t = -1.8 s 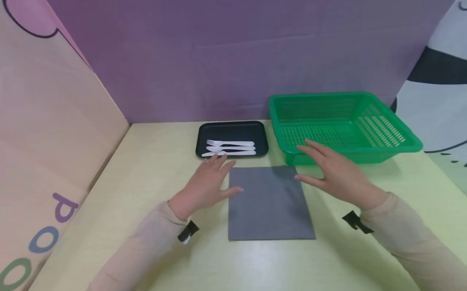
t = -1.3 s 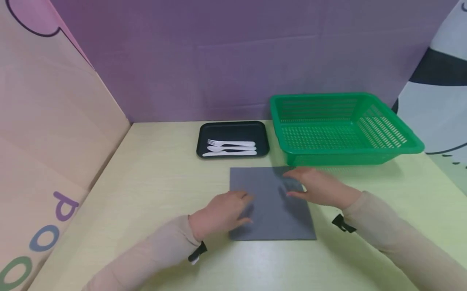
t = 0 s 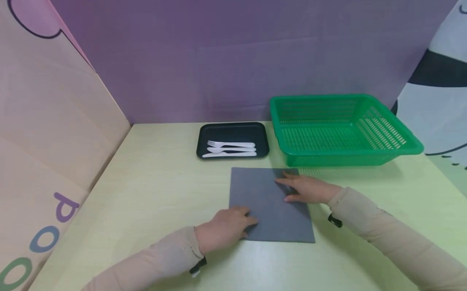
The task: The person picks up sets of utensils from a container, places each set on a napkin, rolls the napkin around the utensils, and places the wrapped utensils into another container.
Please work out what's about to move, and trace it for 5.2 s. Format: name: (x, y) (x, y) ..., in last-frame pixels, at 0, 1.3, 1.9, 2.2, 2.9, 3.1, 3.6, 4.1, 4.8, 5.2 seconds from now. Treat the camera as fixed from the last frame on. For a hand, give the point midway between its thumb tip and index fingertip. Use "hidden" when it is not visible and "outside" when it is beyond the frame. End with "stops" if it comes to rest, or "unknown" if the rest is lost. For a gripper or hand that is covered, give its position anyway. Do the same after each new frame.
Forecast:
left hand: (255, 230) (248, 220) (242, 219) (242, 216) (240, 209) (241, 208) (241, 206) (240, 206) (239, 209) (238, 211)
right hand: (280, 190) (285, 194) (289, 196) (292, 198) (293, 200) (293, 201) (294, 204) (295, 207) stops

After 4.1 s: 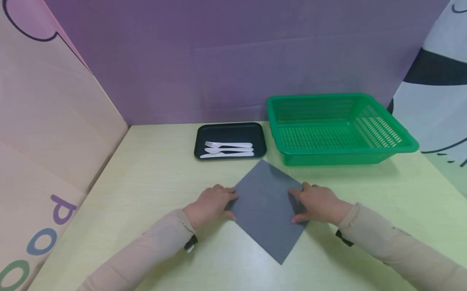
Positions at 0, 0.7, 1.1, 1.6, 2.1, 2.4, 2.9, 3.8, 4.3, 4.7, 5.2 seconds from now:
right hand: (293, 207) (293, 209) (292, 209) (293, 210) (289, 201) (280, 190) (256, 172) (245, 154) stops

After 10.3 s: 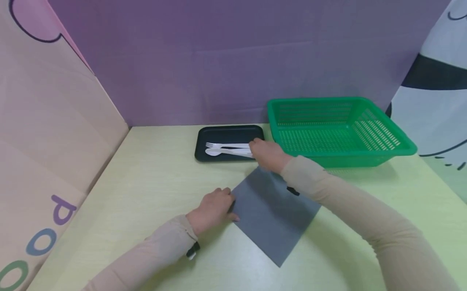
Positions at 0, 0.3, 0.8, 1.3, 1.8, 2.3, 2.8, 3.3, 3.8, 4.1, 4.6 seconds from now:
white plastic knife: (234, 153) (236, 154) (238, 155) (240, 157) (245, 161) (249, 163) (252, 166) (254, 170) (257, 174) (259, 174) (260, 177)
right hand: (254, 153) (255, 154) (259, 157) (262, 163) (264, 169) (268, 172) (269, 176) (269, 180) (271, 184) (270, 186) (271, 190)

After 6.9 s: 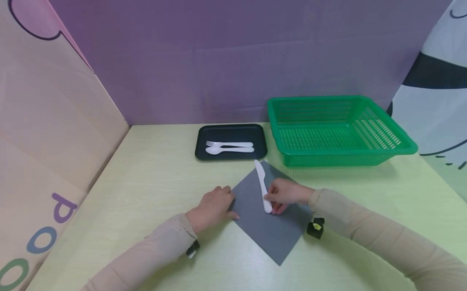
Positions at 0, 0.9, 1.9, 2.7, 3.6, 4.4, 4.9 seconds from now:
right hand: (267, 199) (267, 198) (267, 198) (254, 176) (244, 151) stops

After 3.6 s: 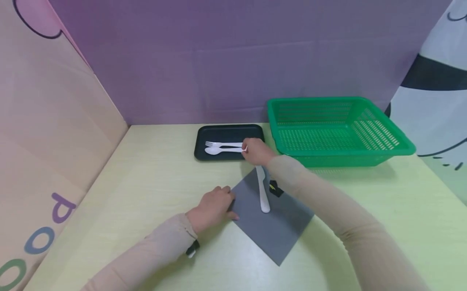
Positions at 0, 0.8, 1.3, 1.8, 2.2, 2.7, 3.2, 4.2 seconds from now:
white plastic spoon: (228, 150) (229, 150) (229, 150) (228, 145) (229, 143) (233, 142) (235, 146) (241, 150)
right hand: (244, 151) (243, 150) (245, 151) (244, 147) (245, 147) (250, 149) (251, 153) (257, 161)

